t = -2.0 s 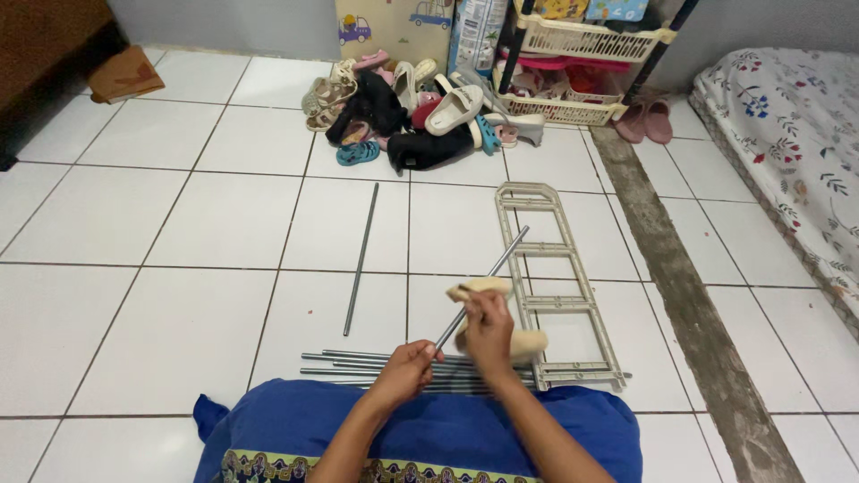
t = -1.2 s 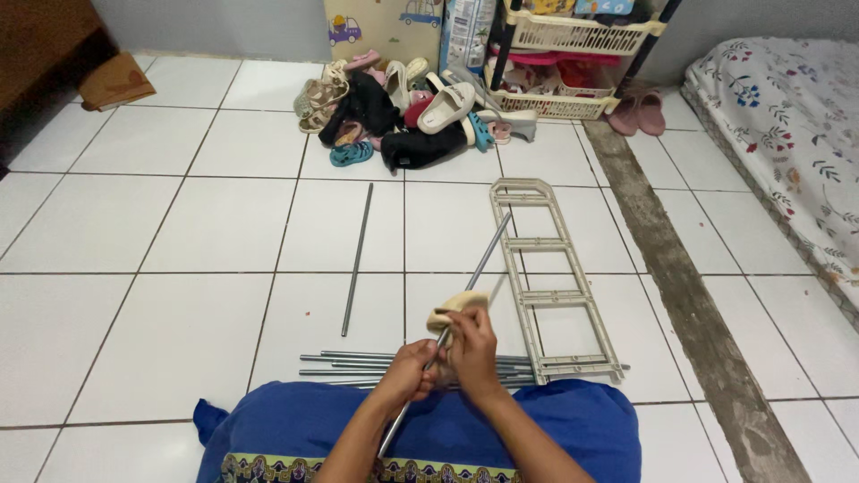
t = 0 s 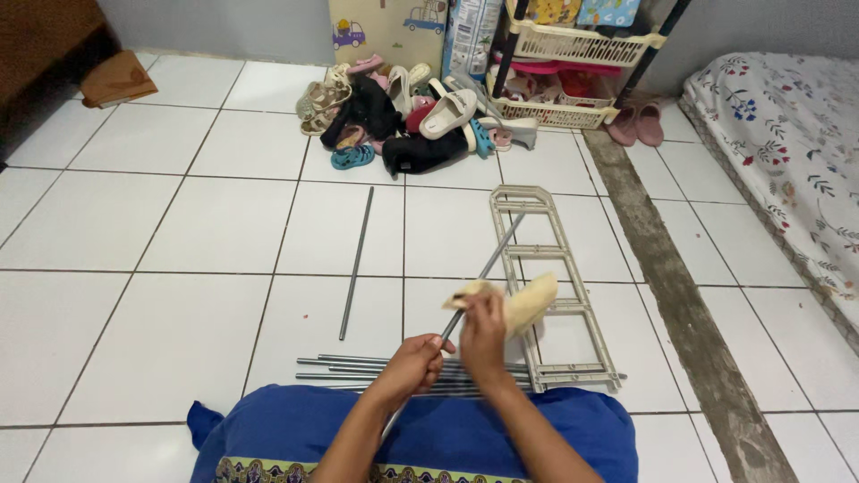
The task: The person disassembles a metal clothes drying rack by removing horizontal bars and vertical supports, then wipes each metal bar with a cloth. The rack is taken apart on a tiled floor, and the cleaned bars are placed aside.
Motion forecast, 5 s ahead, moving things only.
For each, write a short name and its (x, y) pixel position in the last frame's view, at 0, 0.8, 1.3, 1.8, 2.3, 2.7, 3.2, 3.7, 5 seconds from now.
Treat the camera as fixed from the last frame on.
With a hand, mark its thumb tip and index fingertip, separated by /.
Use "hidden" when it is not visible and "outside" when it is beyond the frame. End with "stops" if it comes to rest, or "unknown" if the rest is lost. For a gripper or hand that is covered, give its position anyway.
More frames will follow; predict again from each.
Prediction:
pale yellow cloth: (510, 302) (460, 333) (486, 308) (503, 273) (475, 293) (451, 321) (450, 315) (452, 310) (446, 308)
gray metal rod: (452, 325) (446, 337) (446, 324) (448, 332) (451, 350) (450, 332) (465, 273) (463, 279) (472, 273)
right hand: (473, 311)/(464, 299) (471, 320)/(464, 310) (462, 315)/(455, 306) (489, 281)/(481, 271) (511, 270)/(502, 260) (462, 316)/(460, 308) (450, 326)/(448, 320) (454, 329)/(450, 320) (468, 305)/(465, 297)

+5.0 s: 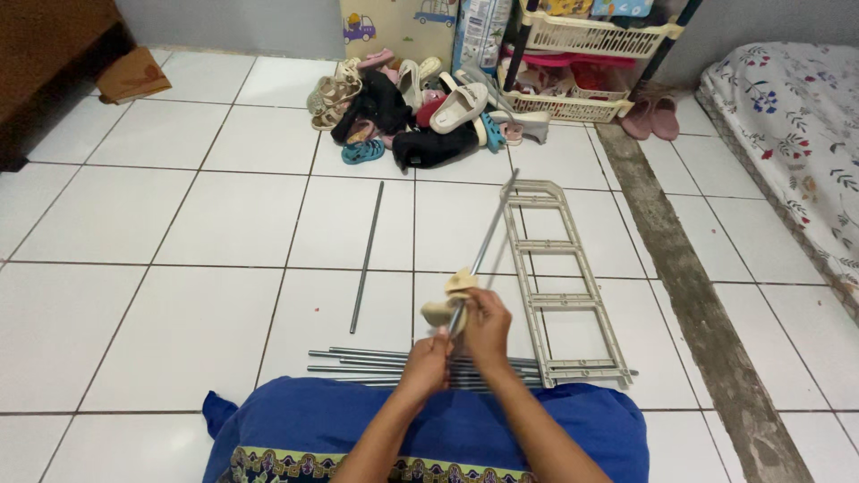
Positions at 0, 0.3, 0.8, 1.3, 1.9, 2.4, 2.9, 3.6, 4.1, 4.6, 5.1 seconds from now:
pale yellow cloth: (450, 301) (446, 319) (442, 319) (444, 335) (443, 358) (470, 283) (462, 298) (462, 301) (479, 281) (483, 299) (488, 332)
gray metal rod: (476, 266) (484, 267) (485, 258) (472, 257) (391, 211) (437, 240) (374, 245) (376, 247) (373, 259) stops
gray metal rod: (530, 364) (530, 364) (530, 364) (530, 364) (530, 364) (530, 364) (530, 364) (530, 364) (530, 364) (518, 355) (478, 335)
left hand: (442, 329)/(446, 357) (448, 338)/(449, 366) (449, 334)/(450, 365) (417, 297)/(430, 310) (406, 277)/(420, 277) (416, 306)/(419, 298) (367, 297)/(362, 278) (368, 290)/(366, 280) (445, 349)/(446, 349) (422, 334)/(424, 334) (409, 289)/(406, 297)
right hand: (471, 297)/(468, 289) (485, 290)/(480, 282) (478, 294)/(476, 286) (454, 324)/(448, 318) (460, 342)/(452, 337) (488, 263)/(486, 253) (474, 287)/(474, 280) (477, 290)/(474, 283) (501, 270)/(500, 264) (505, 286)/(502, 278) (516, 315)/(511, 308)

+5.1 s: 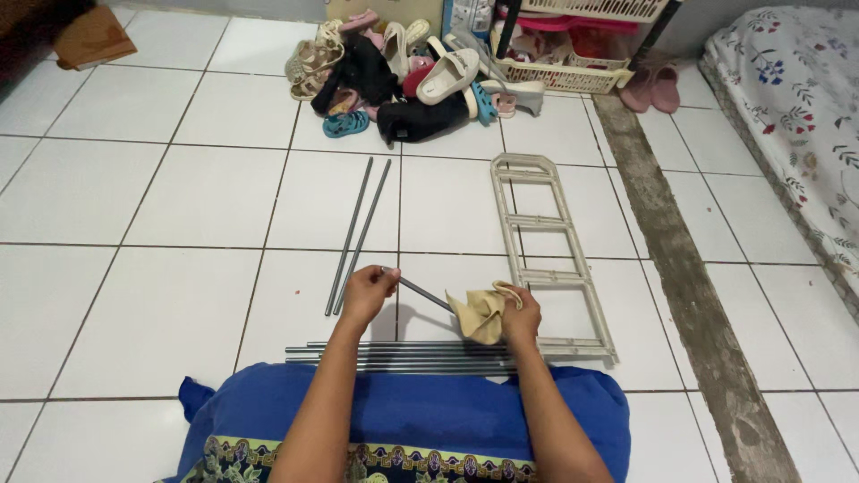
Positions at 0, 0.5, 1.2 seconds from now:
pale yellow cloth: (481, 314) (428, 241) (427, 255)
gray metal rod: (470, 318) (449, 282) (447, 255)
left hand: (398, 271)/(396, 278) (398, 215)/(402, 211) (391, 198)/(394, 189)
right hand: (509, 297)/(505, 289) (444, 250)/(439, 239) (439, 254)/(435, 237)

